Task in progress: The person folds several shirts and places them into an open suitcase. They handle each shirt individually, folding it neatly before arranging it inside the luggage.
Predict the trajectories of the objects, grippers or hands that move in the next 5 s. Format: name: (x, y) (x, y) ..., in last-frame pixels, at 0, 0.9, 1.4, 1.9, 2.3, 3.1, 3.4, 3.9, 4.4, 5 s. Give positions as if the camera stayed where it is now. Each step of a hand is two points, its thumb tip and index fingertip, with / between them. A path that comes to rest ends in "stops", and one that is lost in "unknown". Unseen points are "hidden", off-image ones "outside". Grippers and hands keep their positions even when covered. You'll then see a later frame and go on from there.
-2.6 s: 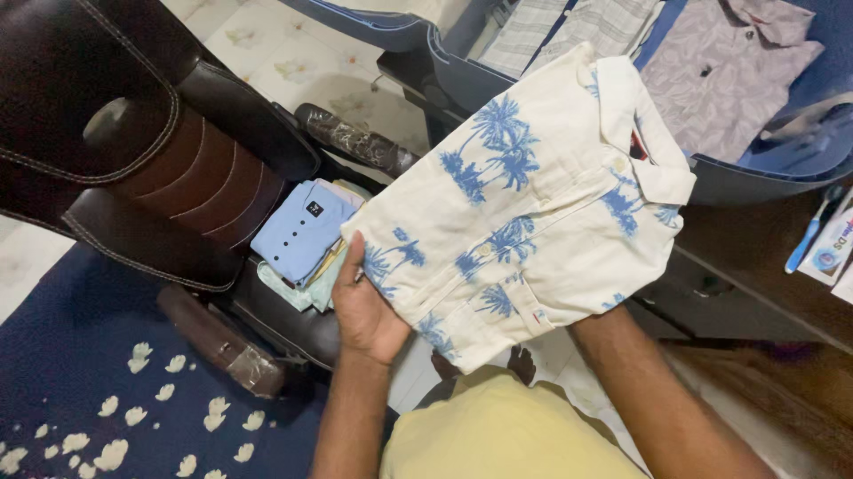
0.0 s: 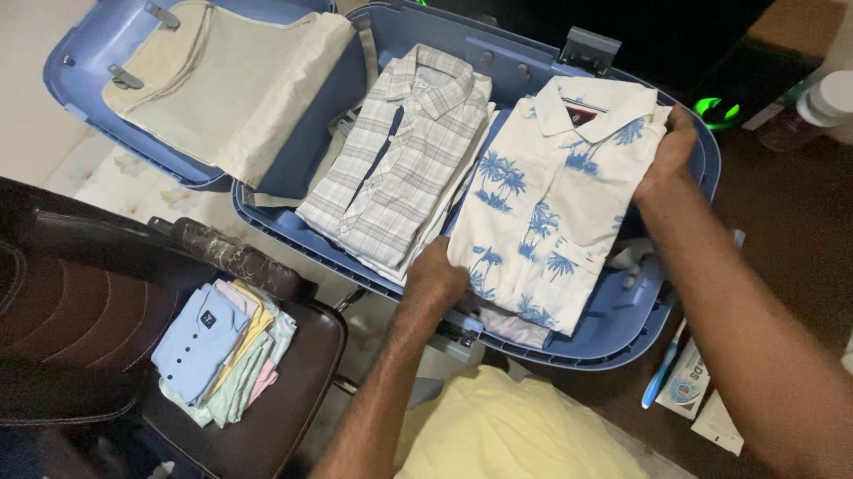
left hand: (459, 269)/(447, 241) (505, 261)/(497, 225) (513, 276)/(514, 263) (375, 205)/(416, 197) (236, 286)/(301, 246) outside/(78, 459) outside outside/(50, 476) outside/(89, 456) (102, 469)/(141, 437)

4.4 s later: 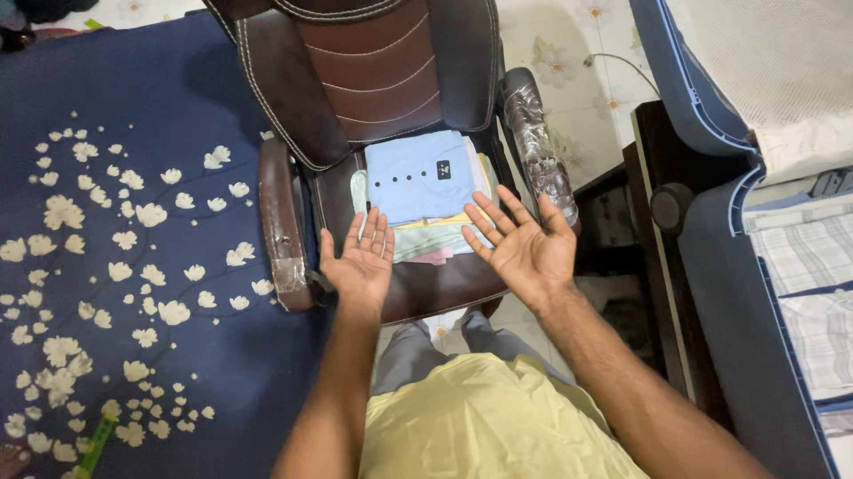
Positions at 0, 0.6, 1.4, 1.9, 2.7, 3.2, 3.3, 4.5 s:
light blue henley shirt: (418, 177) (418, 177) (418, 177) (418, 177) (415, 181) (427, 169) (428, 171) (493, 222)
left hand: (322, 229)/(362, 213) (320, 204)/(350, 204) (355, 195)/(366, 201) (354, 191)/(362, 201) (385, 182)/(384, 183) (417, 175)/(420, 174) (420, 173)/(421, 170) (408, 222)/(429, 211)
right hand: (543, 194)/(497, 186) (476, 183)/(447, 185) (457, 192)/(435, 194) (458, 191)/(435, 194) (459, 194)/(435, 194) (426, 209)/(418, 198) (422, 212)/(414, 200) (543, 210)/(509, 195)

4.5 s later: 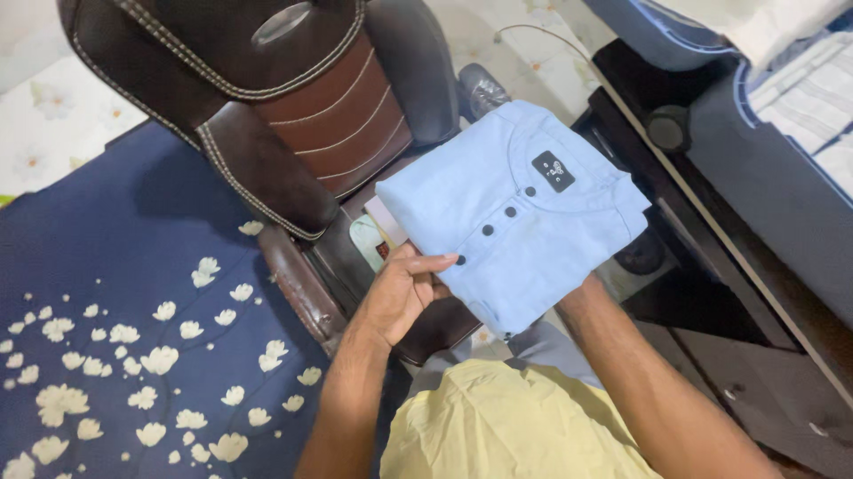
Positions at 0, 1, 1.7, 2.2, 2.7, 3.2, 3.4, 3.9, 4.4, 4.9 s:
light blue henley shirt: (513, 217) outside outside outside outside outside outside outside outside outside
left hand: (451, 254)/(460, 234) (776, 279)/(739, 245) outside outside outside outside outside outside outside outside
right hand: (558, 185)/(517, 184) (809, 267)/(752, 249) outside outside outside outside outside outside outside outside

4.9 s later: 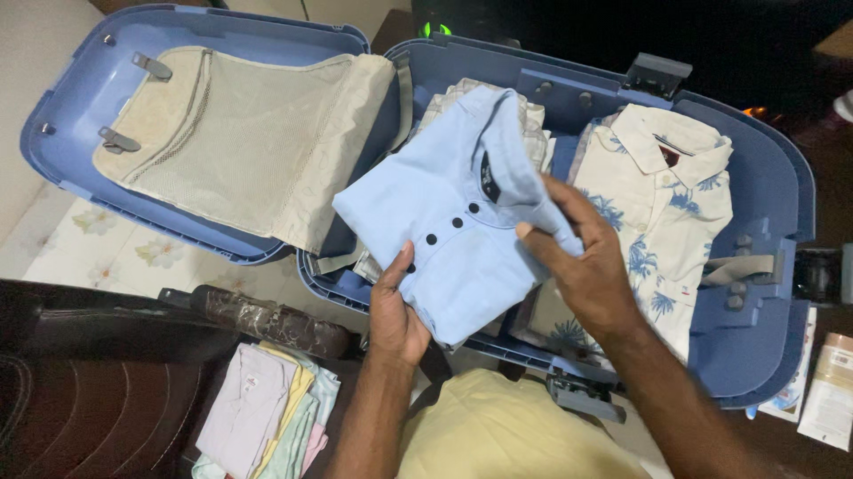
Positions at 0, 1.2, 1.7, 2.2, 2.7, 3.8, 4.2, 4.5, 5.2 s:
light blue henley shirt: (456, 220) (450, 197) (441, 184) (473, 204) (467, 202) (451, 224) stops
left hand: (407, 247)/(427, 229) (389, 227)/(410, 206) (420, 220)/(417, 189) (381, 226)/(391, 202) (401, 253)/(374, 232) (489, 276)/(432, 199) (492, 283)/(433, 203) (490, 280)/(432, 201) (481, 250)/(427, 202)
right hand: (527, 234)/(531, 181) (547, 195)/(541, 181) (541, 193)/(520, 198) (538, 184)/(524, 170) (514, 193)/(511, 167) (478, 212)/(502, 151) (450, 220)/(453, 177) (449, 217)/(454, 176) (466, 207)/(467, 166)

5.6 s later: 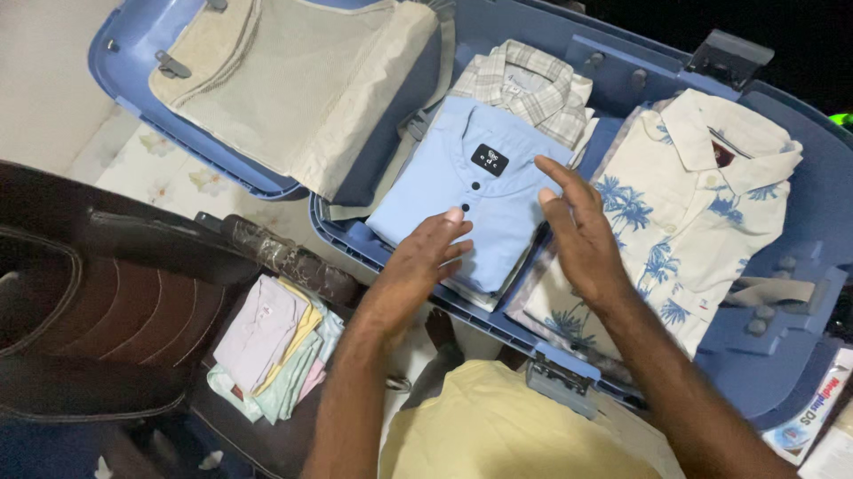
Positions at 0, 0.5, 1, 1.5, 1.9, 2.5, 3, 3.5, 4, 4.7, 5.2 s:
left hand: (451, 214)/(458, 216) (328, 304)/(409, 271) (272, 388)/(332, 329) (212, 472)/(253, 414) outside outside outside outside outside (196, 476)/(229, 442) (216, 452)/(248, 431)
right hand: (547, 199)/(540, 164) (598, 247)/(565, 224) (586, 259)/(508, 256) (510, 331)/(438, 312) (413, 425)/(359, 400) outside/(264, 475) (160, 475)/(149, 470) (84, 418)/(91, 426) (160, 396)/(168, 406) (216, 382)/(219, 397) (235, 381)/(240, 396)

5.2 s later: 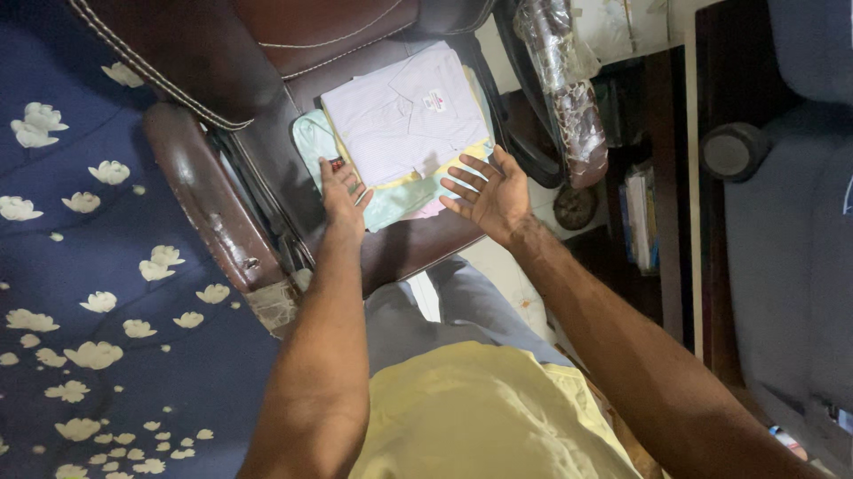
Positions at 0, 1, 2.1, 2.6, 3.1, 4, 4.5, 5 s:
pale lilac pinstriped shirt: (404, 114) (442, 94) (525, 191) (575, 229) (684, 307) outside (845, 467) outside
left hand: (321, 162)/(350, 164) (444, 130)/(431, 109) (465, 221)/(481, 201) (560, 287)/(555, 241) (711, 449)/(695, 367) outside outside outside
right hand: (499, 142)/(460, 153) (510, 135)/(457, 157) (559, 241)/(551, 212) (669, 338)/(658, 294) outside outside outside outside

